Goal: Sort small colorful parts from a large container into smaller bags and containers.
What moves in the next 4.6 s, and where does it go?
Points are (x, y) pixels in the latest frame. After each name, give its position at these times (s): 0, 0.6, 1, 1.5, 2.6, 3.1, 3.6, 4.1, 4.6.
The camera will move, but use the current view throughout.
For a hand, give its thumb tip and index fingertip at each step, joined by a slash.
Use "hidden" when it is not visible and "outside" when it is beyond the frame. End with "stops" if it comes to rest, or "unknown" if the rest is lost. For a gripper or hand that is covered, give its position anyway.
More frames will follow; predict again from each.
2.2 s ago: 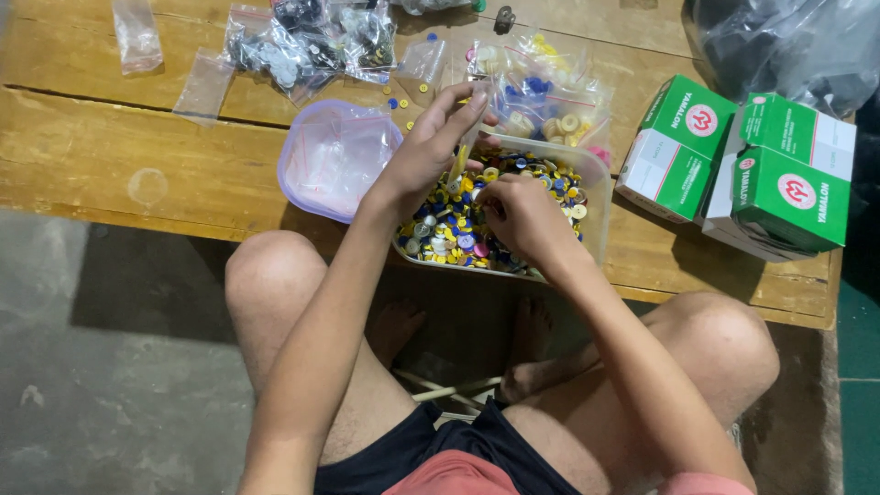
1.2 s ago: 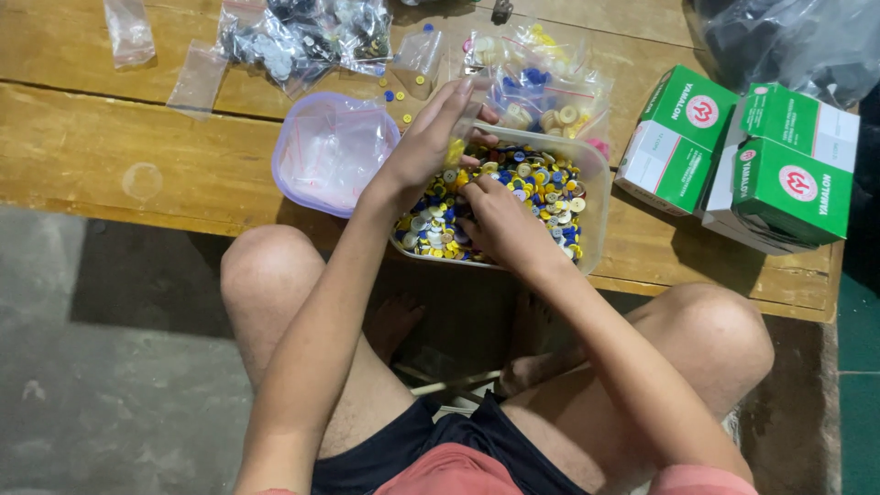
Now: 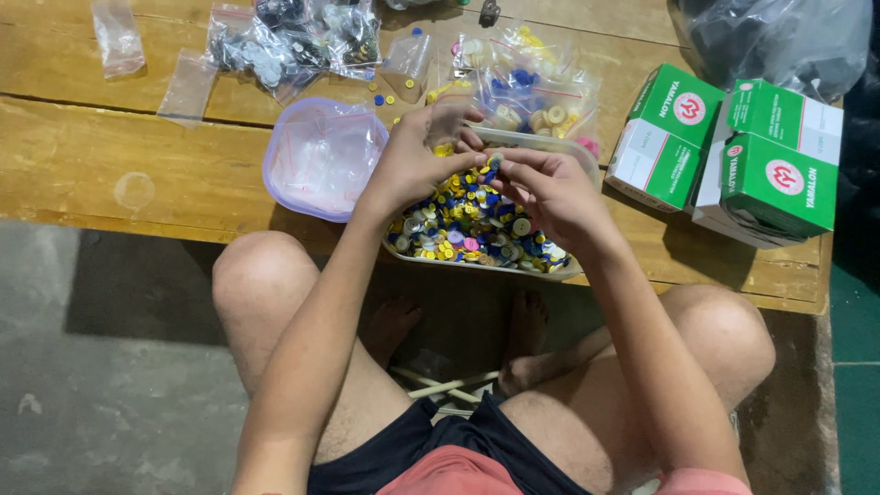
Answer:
small clear zip bag of yellow buttons: (448, 140) (453, 139) (446, 132) (459, 142) (466, 148) (458, 141) (456, 137) (481, 161) (466, 162)
left hand: (483, 160)/(485, 110) (490, 169)/(491, 127) (487, 156)/(488, 123) (488, 170)/(495, 130) (495, 181)/(483, 156) (482, 159)/(478, 140) (498, 138)/(487, 117) (507, 170)/(511, 159) (494, 171)/(470, 163)
right hand: (499, 165)/(487, 155) (498, 160)/(497, 150) (497, 159)/(497, 152) (501, 164)/(487, 155) (487, 177)/(490, 148) (509, 174)/(493, 157) (494, 156)/(494, 145) (513, 162)/(501, 155) (559, 186)/(544, 177)

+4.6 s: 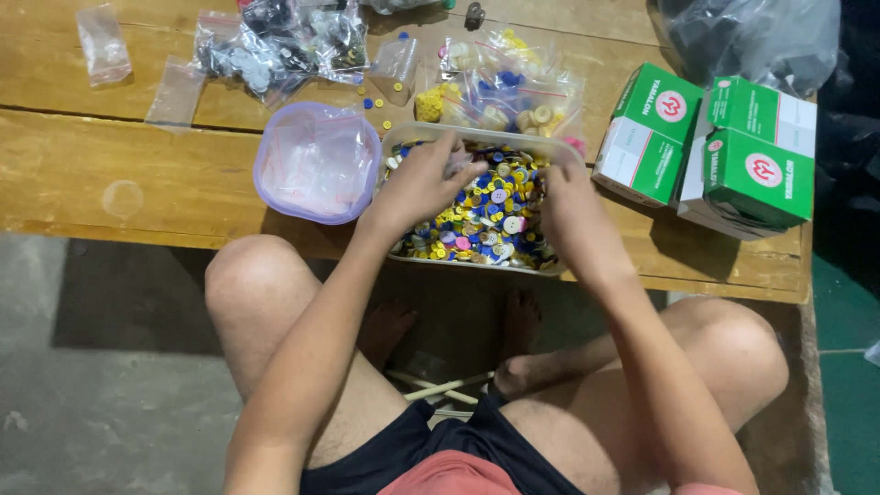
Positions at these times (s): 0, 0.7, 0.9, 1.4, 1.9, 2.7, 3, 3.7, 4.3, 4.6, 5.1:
small clear zip bag of yellow buttons: (459, 164) (431, 126) (435, 129) (447, 158) (472, 160) (470, 159) (464, 156) (466, 156) (464, 156) (464, 157) (476, 161)
small yellow button: hidden hidden hidden hidden hidden hidden hidden hidden (448, 231) (465, 203) (508, 154)
left hand: (487, 171)/(463, 164) (436, 86)/(449, 92) (455, 126)/(443, 136) (465, 162)/(455, 173) (484, 154)/(494, 178) (480, 152)/(491, 171) (478, 150)/(486, 151) (478, 152)/(488, 152) (476, 151)/(483, 156) (478, 149)/(488, 153) (492, 158)/(504, 160)
right hand: (551, 185)/(536, 177) (491, 175)/(466, 160) (498, 181)/(484, 169) (500, 205)/(499, 185) (521, 193)/(500, 171) (508, 201)/(498, 191) (486, 244)/(483, 233) (439, 247)/(447, 235) (458, 231)/(449, 222) (475, 214)/(465, 204) (514, 169)/(515, 151)

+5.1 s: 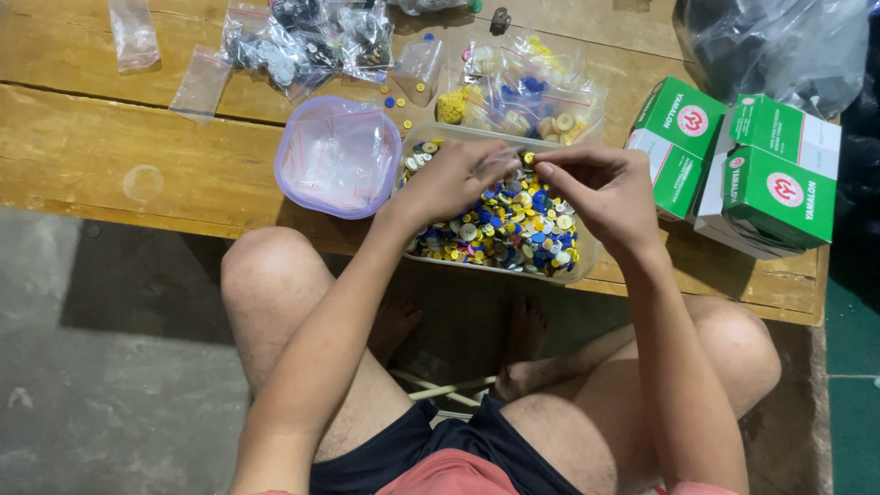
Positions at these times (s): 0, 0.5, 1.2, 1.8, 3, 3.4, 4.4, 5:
small clear zip bag of yellow buttons: (496, 164) (490, 177) (478, 153) (477, 159) (484, 157) (483, 163) (476, 177) (477, 175)
small yellow button: (529, 158) (502, 173) hidden hidden hidden hidden hidden hidden
left hand: (513, 161)/(524, 164) (506, 187)/(522, 169) (505, 162)/(492, 161) (489, 177)/(474, 154) (496, 142)/(507, 166) (495, 141)/(507, 166) (489, 132)/(500, 157) (492, 132)/(508, 158)
right hand: (535, 172)/(536, 155) (509, 177)/(504, 166) (534, 134)/(525, 138) (523, 208)/(527, 202) (525, 182)/(525, 174) (503, 205)/(500, 183) (505, 198)/(501, 190) (510, 189)/(495, 175)

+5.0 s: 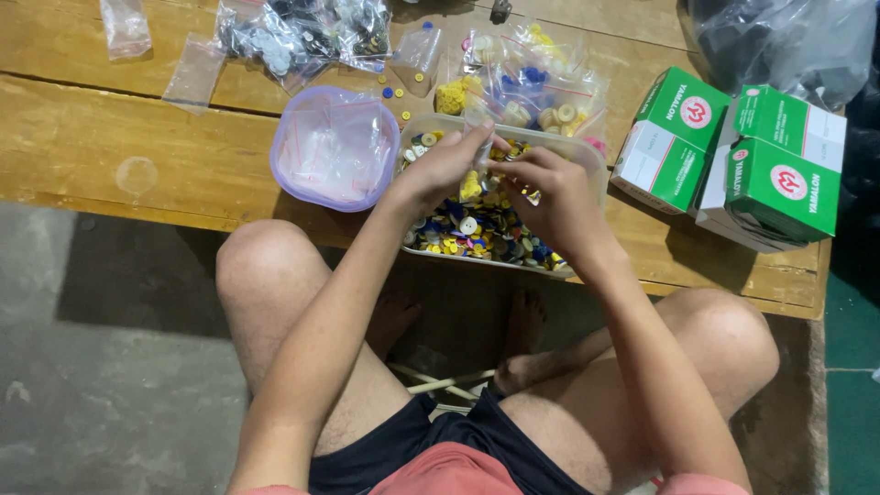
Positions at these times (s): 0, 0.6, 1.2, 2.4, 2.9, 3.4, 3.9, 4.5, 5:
small clear zip bag of yellow buttons: (474, 165) (474, 167) (473, 162) (485, 176) (485, 176) (481, 177) (481, 169) (499, 174) (493, 178)
small yellow button: hidden hidden hidden hidden hidden hidden (521, 159) (516, 164) (495, 176)
left hand: (490, 120)/(506, 148) (484, 121)/(504, 140) (486, 109)/(500, 127) (495, 195)/(496, 168) (494, 197)/(496, 167) (492, 201)/(493, 167) (503, 190)/(500, 157) (529, 186)/(527, 162) (521, 187)/(525, 173)
right hand: (508, 179)/(492, 164) (496, 178)/(493, 170) (501, 173)/(505, 168) (513, 212)/(509, 200) (509, 212)/(503, 202) (507, 211)/(498, 204) (521, 166)/(521, 156) (513, 169)/(513, 158) (511, 171)/(500, 169)

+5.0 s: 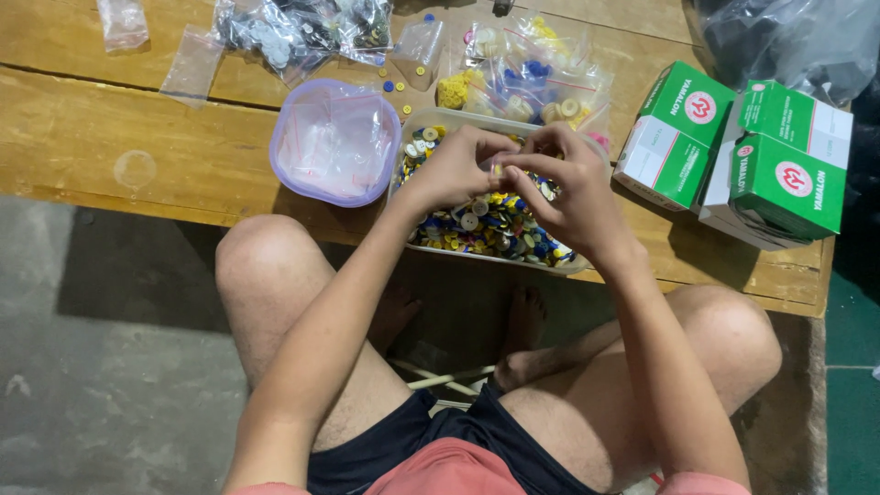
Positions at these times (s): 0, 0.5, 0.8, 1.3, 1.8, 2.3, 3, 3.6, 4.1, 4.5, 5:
small clear zip bag of yellow buttons: (495, 172) (492, 153) (475, 131) (482, 129) (476, 126) (479, 145) (499, 162) (484, 182) (486, 186) (486, 140) (477, 129)
left hand: (523, 181)/(527, 167) (510, 131)/(524, 130) (499, 110)/(504, 110) (508, 126)/(510, 119) (507, 116)/(510, 111) (501, 156)/(498, 144) (520, 129)/(539, 146) (514, 124)/(535, 148) (528, 135)/(546, 151) (502, 104)/(512, 118) (498, 103)/(501, 124)
right hand: (513, 164)/(502, 162) (546, 132)/(541, 137) (490, 201)/(485, 196) (481, 211)/(474, 205) (495, 209)/(487, 194) (494, 196)/(488, 191) (525, 145)/(524, 133) (503, 165)/(504, 161) (517, 160)/(511, 159) (537, 145)/(539, 144) (511, 199)/(508, 192)

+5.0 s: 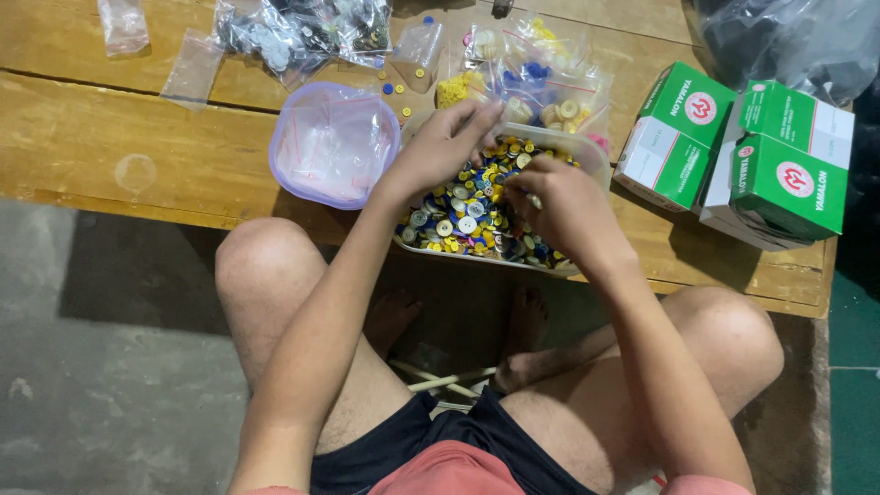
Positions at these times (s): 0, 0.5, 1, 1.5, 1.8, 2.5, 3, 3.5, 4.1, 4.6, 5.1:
small clear zip bag of yellow buttons: (478, 129) (489, 172) (465, 129) (481, 159) (490, 154) (484, 133) (483, 121) (487, 144) (473, 139) stops
left hand: (499, 104)/(501, 124) (508, 146)/(503, 186) (475, 90)/(483, 134) (496, 141)/(495, 181) (509, 121)/(509, 171) (489, 101)/(495, 145) (485, 89)/(493, 142) (502, 174)/(501, 136) (492, 151)/(483, 135) (469, 173)/(471, 142) (498, 129)/(496, 150)
right hand: (512, 199)/(510, 193) (509, 197)/(521, 219) (533, 179)/(509, 161) (520, 190)/(530, 187) (521, 183)/(506, 187) (532, 179)/(530, 165) (520, 173)/(521, 154) (529, 170)/(526, 157) (496, 182)/(497, 169) (484, 179)/(489, 174) (507, 160)/(501, 147)

